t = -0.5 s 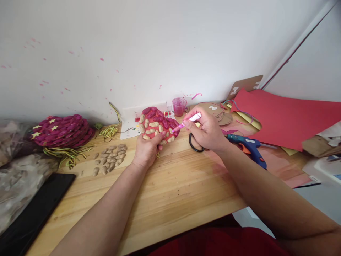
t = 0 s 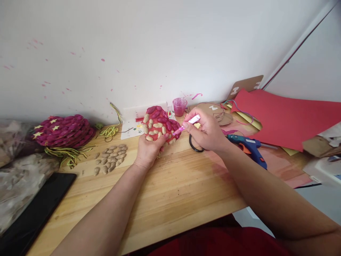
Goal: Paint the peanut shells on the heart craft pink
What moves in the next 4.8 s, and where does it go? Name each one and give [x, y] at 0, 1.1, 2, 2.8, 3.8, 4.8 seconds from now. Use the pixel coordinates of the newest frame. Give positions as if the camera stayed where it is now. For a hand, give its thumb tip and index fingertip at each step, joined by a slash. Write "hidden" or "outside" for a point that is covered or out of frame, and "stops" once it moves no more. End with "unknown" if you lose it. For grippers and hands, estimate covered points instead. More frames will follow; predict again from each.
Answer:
white and pink paintbrush: [186, 125] [182, 128] [180, 129] [184, 124] [190, 95] [196, 99]
left hand: [172, 133]/[165, 135] [167, 131]/[165, 131] [166, 128]/[161, 135] [166, 128]/[158, 132] [162, 127]/[156, 128] [161, 126]/[158, 129]
right hand: [184, 122]/[187, 123] [179, 128]/[181, 128] [178, 129]/[180, 129] [182, 123]/[185, 122] [187, 92]/[188, 95] [200, 83]/[198, 95]

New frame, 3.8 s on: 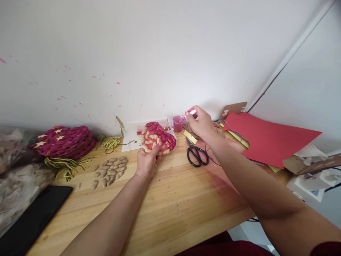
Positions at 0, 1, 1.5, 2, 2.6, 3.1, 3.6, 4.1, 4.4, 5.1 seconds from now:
white and pink paintbrush: [189, 115] [195, 120] [188, 137] [189, 137] [187, 140] [186, 142] [183, 146] stops
left hand: [165, 142]/[158, 143] [164, 141]/[160, 143] [167, 143]/[162, 147] stops
right hand: [187, 113]/[187, 115] [199, 109]/[197, 117] [186, 132]/[190, 134] [186, 134]/[189, 135] [183, 137]/[187, 137] [181, 141]/[186, 141] [178, 147]/[182, 148] stops

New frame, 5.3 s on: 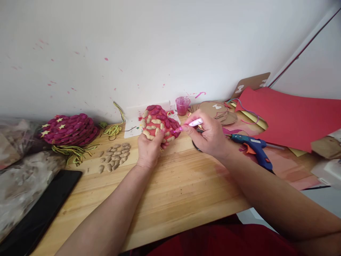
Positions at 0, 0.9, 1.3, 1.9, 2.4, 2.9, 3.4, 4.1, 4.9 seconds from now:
peanut shell heart craft: [159, 124] [162, 126] [164, 127] [167, 129] [168, 130] [169, 130] [168, 130] [167, 130] [168, 126]
white and pink paintbrush: [188, 126] [192, 122] [192, 123] [193, 124] [194, 124] [194, 126] [194, 123] [193, 125] [194, 121]
left hand: [168, 127]/[162, 132] [169, 128]/[162, 131] [170, 129]/[164, 132] [171, 130]/[164, 133] [173, 133]/[165, 134] [173, 134]/[166, 133] [172, 133]/[166, 134] [171, 132]/[164, 133] [174, 134]/[167, 134]
right hand: [182, 127]/[186, 127] [186, 120]/[191, 120] [186, 123]/[191, 122] [187, 126]/[193, 123] [188, 126]/[193, 124] [190, 124]/[194, 124] [189, 122]/[195, 121] [189, 124]/[195, 122] [189, 121]/[193, 119]

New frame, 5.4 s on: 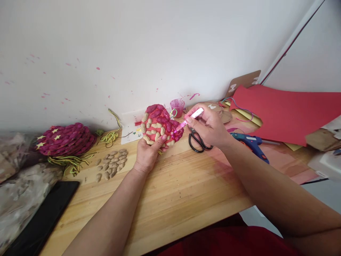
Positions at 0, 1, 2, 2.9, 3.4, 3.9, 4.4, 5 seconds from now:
white and pink paintbrush: [189, 120] [186, 123] [185, 123] [184, 124] [184, 125] [180, 131] [179, 130] [178, 133]
left hand: [169, 136]/[163, 136] [168, 135]/[163, 138] [168, 135]/[164, 140] [166, 132]/[161, 134] [167, 134]/[162, 137] [166, 133]/[162, 139] [167, 135]/[162, 141] [168, 137]/[164, 143]
right hand: [185, 119]/[187, 118] [182, 120]/[186, 120] [182, 122]/[185, 122] [181, 123]/[185, 123] [180, 126]/[183, 126] [177, 132]/[178, 132] [176, 133]/[178, 132] [174, 135]/[177, 135]

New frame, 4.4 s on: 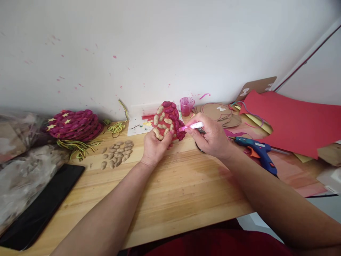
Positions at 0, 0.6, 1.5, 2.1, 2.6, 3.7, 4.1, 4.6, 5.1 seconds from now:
white and pink paintbrush: [190, 127] [188, 130] [192, 128] [194, 125] [191, 127] [187, 136] [187, 136] [187, 133] [191, 130]
right hand: [187, 129]/[188, 129] [184, 131]/[187, 132] [187, 128]/[191, 128] [189, 126]/[192, 127] [188, 129]/[189, 128] [186, 137]/[185, 137] [186, 137]/[184, 137] [187, 135]/[185, 136] [189, 133]/[189, 132]

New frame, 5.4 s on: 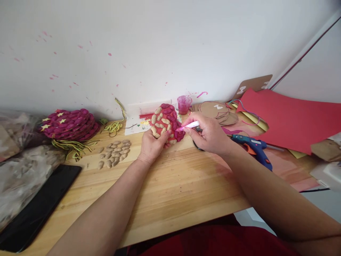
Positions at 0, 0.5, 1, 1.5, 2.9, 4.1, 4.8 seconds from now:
peanut shell heart craft: [166, 123] [166, 122] [166, 121] [166, 118] [152, 111] [155, 115] [161, 117]
white and pink paintbrush: [188, 127] [187, 128] [192, 121] [194, 120] [188, 95] [201, 103] [196, 119]
left hand: [173, 130]/[168, 136] [174, 130]/[168, 135] [172, 128]/[166, 130] [173, 129]/[167, 130] [158, 119]/[156, 120] [165, 121]/[162, 125] [171, 124]/[168, 126]
right hand: [185, 129]/[185, 128] [186, 128]/[186, 128] [189, 124]/[189, 123] [191, 121]/[191, 120] [185, 97]/[187, 97] [200, 94]/[204, 101] [194, 120]/[194, 119]

